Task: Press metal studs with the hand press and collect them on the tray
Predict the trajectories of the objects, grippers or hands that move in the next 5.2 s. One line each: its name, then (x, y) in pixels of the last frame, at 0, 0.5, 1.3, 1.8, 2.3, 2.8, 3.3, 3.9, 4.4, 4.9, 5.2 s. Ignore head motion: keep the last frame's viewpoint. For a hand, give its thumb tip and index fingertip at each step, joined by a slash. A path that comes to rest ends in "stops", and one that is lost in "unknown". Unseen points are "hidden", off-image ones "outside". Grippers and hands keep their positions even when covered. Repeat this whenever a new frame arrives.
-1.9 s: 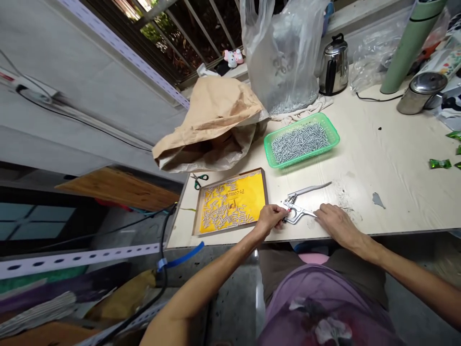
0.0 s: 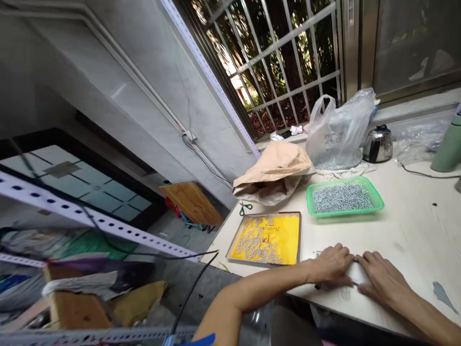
silver hand press pliers: (353, 265) (328, 252) (336, 249) (329, 247) (326, 259) (330, 266) (335, 269) (334, 271) (334, 273) (334, 272) (339, 269)
small metal stud: hidden hidden hidden hidden (299, 248) (320, 267) (324, 275) (323, 277) (322, 279) (323, 278) hidden
left hand: (351, 277)/(350, 264) (350, 275)/(355, 269) (306, 269)/(310, 265) (275, 244)/(276, 248) (294, 253)/(298, 253) (320, 266)/(318, 272) (324, 275)/(323, 280) (327, 282)/(322, 285) (326, 283)/(320, 286) (327, 281)/(321, 286) (335, 276)/(333, 268)
right hand: (356, 272)/(349, 257) (358, 274)/(358, 262) (312, 257)/(316, 263) (315, 260)/(316, 269) (329, 202)/(324, 192) (358, 282)/(353, 284) (364, 286)/(356, 286) (364, 288)/(355, 288) (360, 290)/(353, 276) (359, 287)/(349, 248) (359, 277)/(356, 260)

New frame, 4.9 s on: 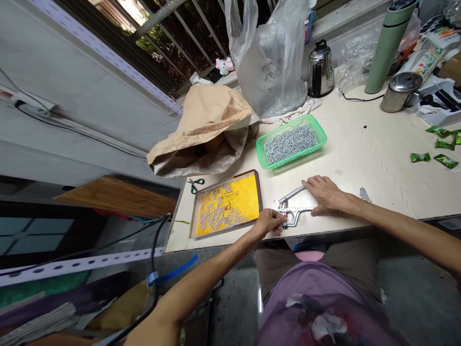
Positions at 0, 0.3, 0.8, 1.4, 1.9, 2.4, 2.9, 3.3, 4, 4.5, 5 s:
silver hand press pliers: (293, 210) (296, 206) (309, 202) (290, 205) (293, 193) (287, 195) (286, 206) (288, 208) (289, 210) (288, 210) (305, 203)
small metal stud: hidden hidden hidden hidden hidden hidden (272, 209) (282, 212) (280, 215) (278, 216) hidden
left hand: (288, 218)/(284, 223) (294, 212)/(291, 207) (311, 209)/(308, 200) (314, 216)/(319, 207) (308, 236)/(311, 232) (234, 209)/(239, 210) (268, 211)/(271, 210) (280, 214)/(279, 215) (280, 219)/(275, 219) (277, 219)/(274, 220) (304, 216)/(307, 197)
right hand: (312, 213)/(303, 187) (312, 205)/(309, 194) (316, 205)/(314, 199) (316, 192)/(316, 187) (280, 213)/(284, 216) (276, 213)/(280, 219) (273, 146)/(268, 140) (302, 210)/(296, 204) (304, 220)/(299, 192) (304, 214)/(300, 196) (312, 217)/(307, 196)

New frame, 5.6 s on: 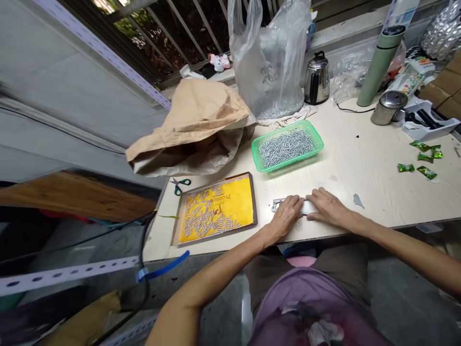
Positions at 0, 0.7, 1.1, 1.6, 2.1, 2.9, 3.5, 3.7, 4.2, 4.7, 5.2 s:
silver hand press pliers: (281, 204) (291, 195) (276, 209) (282, 208) (292, 213) (293, 213) (293, 213) (293, 213) (302, 207) (307, 206) (287, 206)
small metal stud: hidden hidden hidden (249, 209) (283, 218) (282, 221) (282, 221) (282, 221) hidden hidden hidden
left hand: (302, 213)/(304, 208) (301, 230)/(309, 225) (226, 216)/(229, 218) (245, 210)/(248, 213) (283, 217)/(281, 222) (287, 222)/(282, 225) (286, 223)/(283, 227) (285, 223)/(283, 226) (300, 220)/(300, 203) (306, 211)/(305, 204) (309, 216)/(312, 205)
right hand: (307, 213)/(308, 204) (274, 212)/(277, 215) (267, 171)/(265, 170) (294, 211)/(290, 205) (312, 215)/(309, 218) (312, 215)/(308, 219) (307, 221)/(302, 193) (307, 220)/(300, 189) (310, 219)/(304, 198) (312, 208)/(311, 203) (312, 203)/(311, 196)

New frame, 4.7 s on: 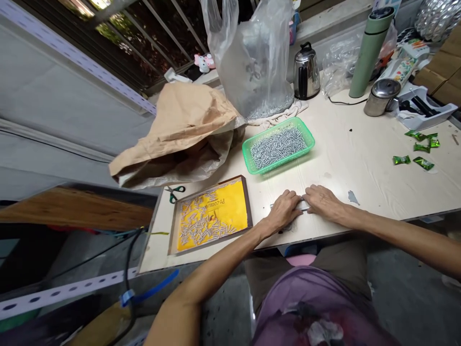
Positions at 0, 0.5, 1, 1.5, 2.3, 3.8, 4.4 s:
silver hand press pliers: (302, 205) (281, 206) (289, 194) (273, 216) (279, 214) (286, 212) (289, 211)
left hand: (301, 210)/(300, 202) (305, 215)/(307, 203) (316, 237)/(317, 226) (213, 217)/(215, 221) (221, 212)/(221, 211) (281, 222)/(275, 225) (285, 214)/(280, 211)
right hand: (307, 207)/(305, 201) (307, 202)/(306, 194) (277, 212)/(279, 214) (252, 172)/(250, 172) (297, 211)/(293, 213) (298, 220)/(293, 191) (302, 213)/(300, 202)

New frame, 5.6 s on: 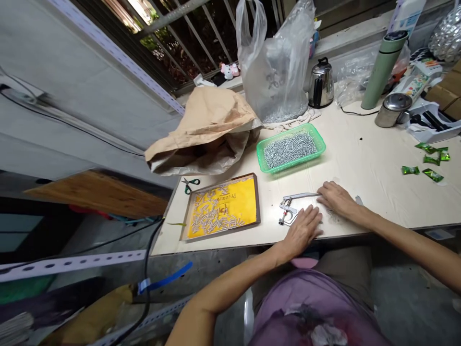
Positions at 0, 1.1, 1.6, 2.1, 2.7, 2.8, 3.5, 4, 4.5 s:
silver hand press pliers: (291, 209) (289, 211) (290, 209) (293, 210) (294, 212) (294, 212) (294, 211) (308, 205) (311, 208)
small metal stud: hidden hidden (258, 210) (283, 213) (285, 216) (285, 217) (283, 217) hidden hidden
left hand: (319, 228)/(322, 215) (222, 208)/(224, 211) (253, 212)/(255, 212) (282, 214)/(281, 220) (286, 221)/(283, 223) (286, 221)/(283, 223) (286, 217)/(283, 220) (308, 218)/(308, 199) (310, 212)/(307, 207)
right hand: (318, 194)/(319, 193) (282, 150)/(282, 142) (306, 213)/(305, 211) (310, 217)/(311, 220) (313, 218)/(310, 223) (313, 218)/(310, 221) (310, 214)/(308, 201) (315, 217)/(313, 201) (315, 209)/(314, 206)

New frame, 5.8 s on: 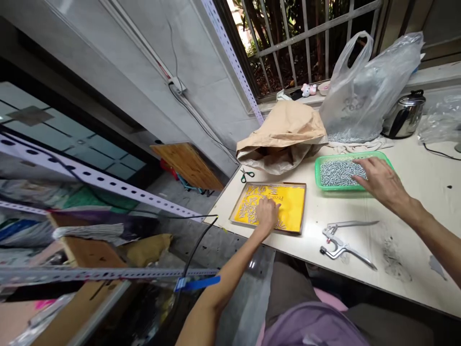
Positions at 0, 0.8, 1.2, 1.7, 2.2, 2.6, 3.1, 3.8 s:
silver hand press pliers: (338, 241) (339, 243) (340, 244) (339, 243) (339, 242) (341, 242) (360, 240) (338, 230)
left hand: (279, 205)/(275, 207) (327, 240)/(325, 243) (329, 246)/(323, 246) (326, 248)/(324, 249) (328, 248)/(324, 250) (324, 243)/(322, 249) (356, 256)/(363, 236) (359, 254)/(365, 244)
right hand: (351, 174)/(348, 167) (362, 259)/(360, 260) (363, 260)/(359, 262) (368, 264)/(358, 263) (357, 265)/(355, 223) (359, 255)/(359, 235) (362, 262)/(362, 235) (365, 251)/(367, 240)

